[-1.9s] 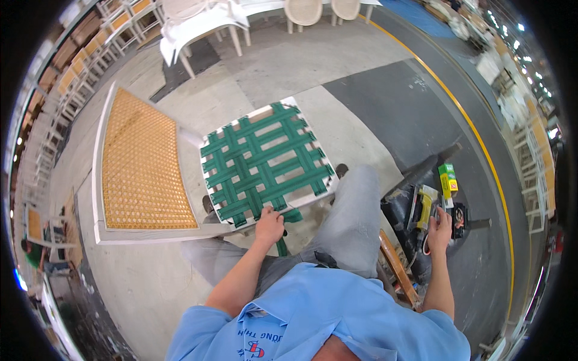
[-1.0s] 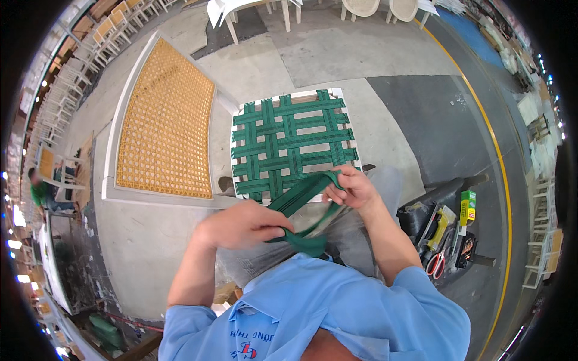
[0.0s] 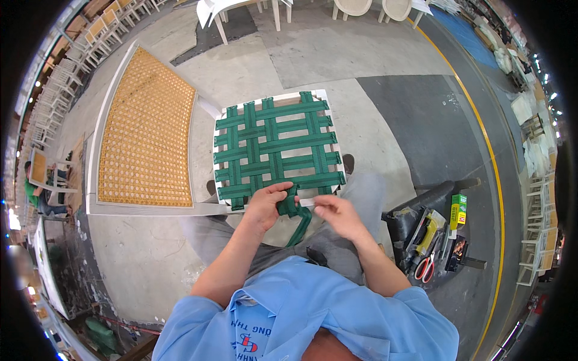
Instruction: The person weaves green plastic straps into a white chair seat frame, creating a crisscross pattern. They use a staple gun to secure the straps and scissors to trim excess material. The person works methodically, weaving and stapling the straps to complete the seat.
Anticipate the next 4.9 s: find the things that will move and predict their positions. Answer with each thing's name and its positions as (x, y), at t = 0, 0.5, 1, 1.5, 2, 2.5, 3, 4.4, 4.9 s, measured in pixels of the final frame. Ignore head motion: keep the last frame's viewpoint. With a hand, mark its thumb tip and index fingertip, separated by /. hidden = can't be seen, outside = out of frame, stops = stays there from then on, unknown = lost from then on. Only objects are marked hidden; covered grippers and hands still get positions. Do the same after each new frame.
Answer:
long green webbing strap: (296, 212) (304, 198) (308, 192) (303, 191) (301, 183) (302, 183) (301, 176) (298, 175) (298, 172)
left hand: (284, 191)/(291, 183) (296, 170)/(297, 160) (299, 171)/(298, 155) (295, 190)/(295, 181) (276, 124)/(286, 123) (281, 122)/(289, 118) (281, 137)/(280, 130) (288, 110)/(287, 112) (279, 104)/(278, 102)
right hand: (316, 211)/(314, 202) (326, 166)/(323, 162) (304, 162)/(305, 167) (300, 148)/(302, 145) (300, 131)/(299, 127) (297, 118)/(301, 117) (296, 108)/(298, 112) (295, 109)/(294, 105) (294, 106)/(293, 103)

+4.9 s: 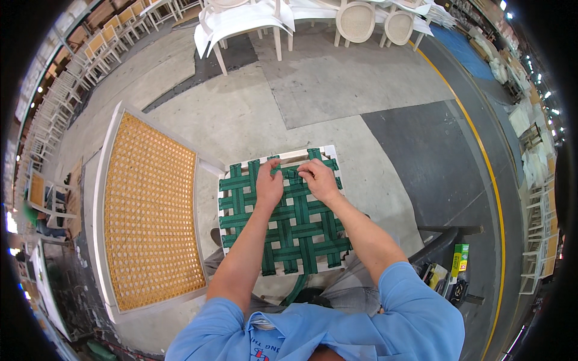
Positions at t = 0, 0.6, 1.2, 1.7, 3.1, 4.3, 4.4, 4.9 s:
yellow pneumatic staple gun: (436, 275) (436, 275) (436, 275) (435, 282) (310, 165) (305, 163) (305, 164) (338, 168)
left hand: (285, 169)/(283, 166) (287, 179)/(285, 172) (299, 173)/(294, 157) (298, 169)/(293, 154) (301, 173)/(297, 158) (295, 170)/(292, 162) (295, 170)/(292, 162) (295, 168)/(290, 158)
right hand: (301, 173)/(300, 169) (298, 154)/(298, 154) (308, 148)/(308, 146) (432, 283)/(437, 288) (294, 149)/(300, 155) (290, 152)/(296, 158) (291, 152)/(297, 158) (326, 153)/(331, 160)

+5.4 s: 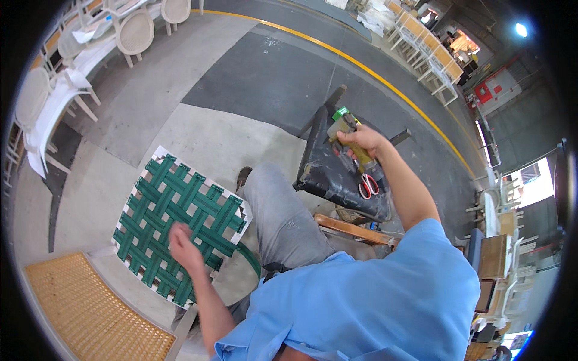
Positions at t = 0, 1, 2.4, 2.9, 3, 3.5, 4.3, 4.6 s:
long green webbing strap: (230, 247) (230, 247) (234, 250) (235, 246) (236, 246) (241, 250) (252, 249) (248, 253)
yellow pneumatic staple gun: (352, 144) (344, 165) stops
left hand: (178, 228)/(182, 224) (270, 278)/(270, 274) (212, 248)/(219, 247) (224, 240)/(227, 239) (229, 238)/(230, 237) (231, 243)/(226, 244) (256, 257)/(249, 258) (235, 242)/(211, 226)
right hand: (335, 132)/(337, 138) (315, 212)/(318, 222) (266, 196)/(259, 186) (249, 231)/(244, 227) (244, 235)/(243, 230) (238, 238)/(243, 234) (243, 250)/(255, 243) (245, 248)/(245, 240)

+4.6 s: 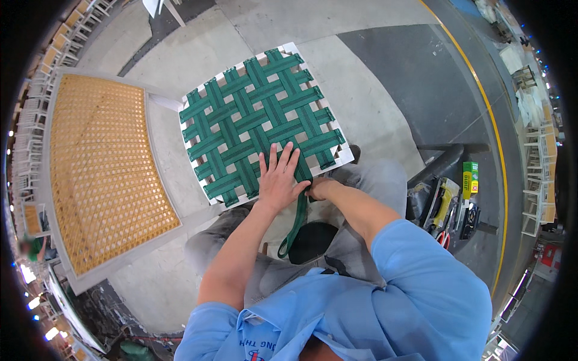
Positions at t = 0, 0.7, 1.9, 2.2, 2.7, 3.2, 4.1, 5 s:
long green webbing strap: (303, 200) (304, 199) (300, 185) (301, 201) (304, 198) (304, 210) (306, 152) (312, 148)
yellow pneumatic staple gun: (443, 204) (443, 204) (443, 204) (443, 204) (443, 204) (443, 204) (441, 195) (329, 159)
left hand: (307, 183)/(298, 152) (308, 182)/(300, 149) (294, 185)/(301, 190) (289, 178)/(298, 180) (290, 172)/(300, 165) (288, 153)/(294, 151) (294, 142)/(299, 139) (300, 139)/(305, 135)
right hand: (304, 194)/(309, 187) (312, 177)/(309, 190) (312, 153)/(299, 153) (314, 158)/(302, 158) (312, 150)/(301, 150) (307, 186)/(306, 192) (433, 200)/(442, 186) (316, 165)/(320, 161)

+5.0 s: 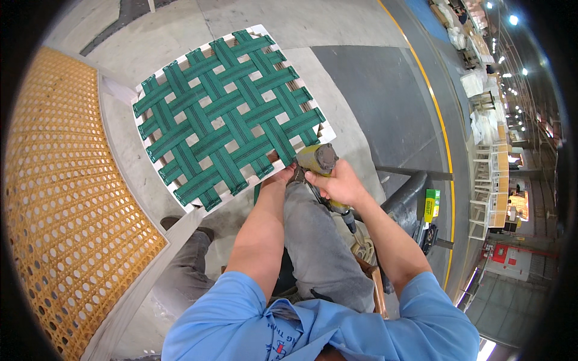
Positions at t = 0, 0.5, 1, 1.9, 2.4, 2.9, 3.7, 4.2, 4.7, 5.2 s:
long green webbing strap: (284, 155) (285, 152) (285, 178) (276, 199) (275, 200) (275, 212) (275, 204) (284, 207) (280, 208) (280, 231)
yellow pneumatic staple gun: (321, 171) (323, 176) (385, 207) (323, 168) (326, 172) (444, 222) (431, 207) stops
red and white scissors: (408, 254) (408, 254) (408, 254) (408, 254) (408, 254) (408, 254) (404, 241) (403, 207) (317, 177) (335, 171)
left hand: (275, 145)/(280, 142) (274, 146)/(282, 146) (287, 187)/(285, 173) (272, 131)/(282, 136) (272, 132)/(275, 135) (280, 161)/(260, 135) (270, 175)/(243, 158) (267, 154)/(265, 144) (266, 164)/(266, 149) (253, 193)/(261, 175)
right hand: (307, 177)/(309, 173) (310, 182)/(313, 177) (372, 201)/(371, 197) (303, 166)/(308, 169) (310, 170)/(311, 169) (444, 201)/(435, 203) (401, 248)/(413, 239) (394, 213)/(400, 188) (314, 186)/(307, 165) (328, 183)/(329, 161)

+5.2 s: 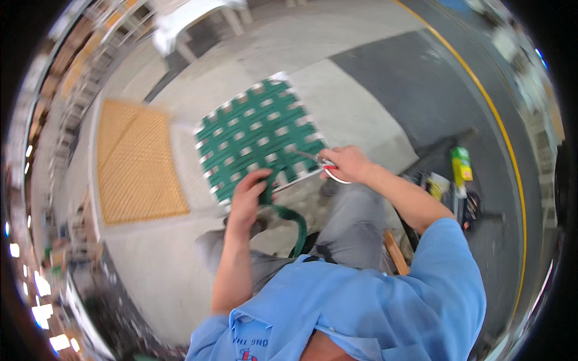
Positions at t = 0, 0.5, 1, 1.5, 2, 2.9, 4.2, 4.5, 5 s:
white chair with cane back and green webbed seat: (251, 141) (253, 143) (252, 148) (254, 154) stops
long green webbing strap: (287, 213) (305, 208) (296, 210) (294, 216) (288, 210) (292, 160) (258, 155) (237, 133) (271, 160)
red and white scissors: (327, 166) (448, 224) (447, 207) (447, 207) (447, 207) (447, 207) hidden hidden hidden
left hand: (265, 186)/(270, 175) (284, 178)/(293, 185) (281, 181)/(286, 184) (274, 191)/(281, 190) (275, 201)/(274, 191) (256, 145)/(252, 142) (251, 145)/(252, 154) (189, 104)/(196, 107) (238, 149)/(244, 142)
right hand: (325, 176)/(326, 160) (444, 228)/(453, 218) (387, 151)/(392, 137) (307, 160)/(317, 138) (307, 159)/(307, 146) (328, 171)/(330, 166) (258, 139)/(249, 153) (301, 189)/(303, 182) (252, 146)/(245, 139)

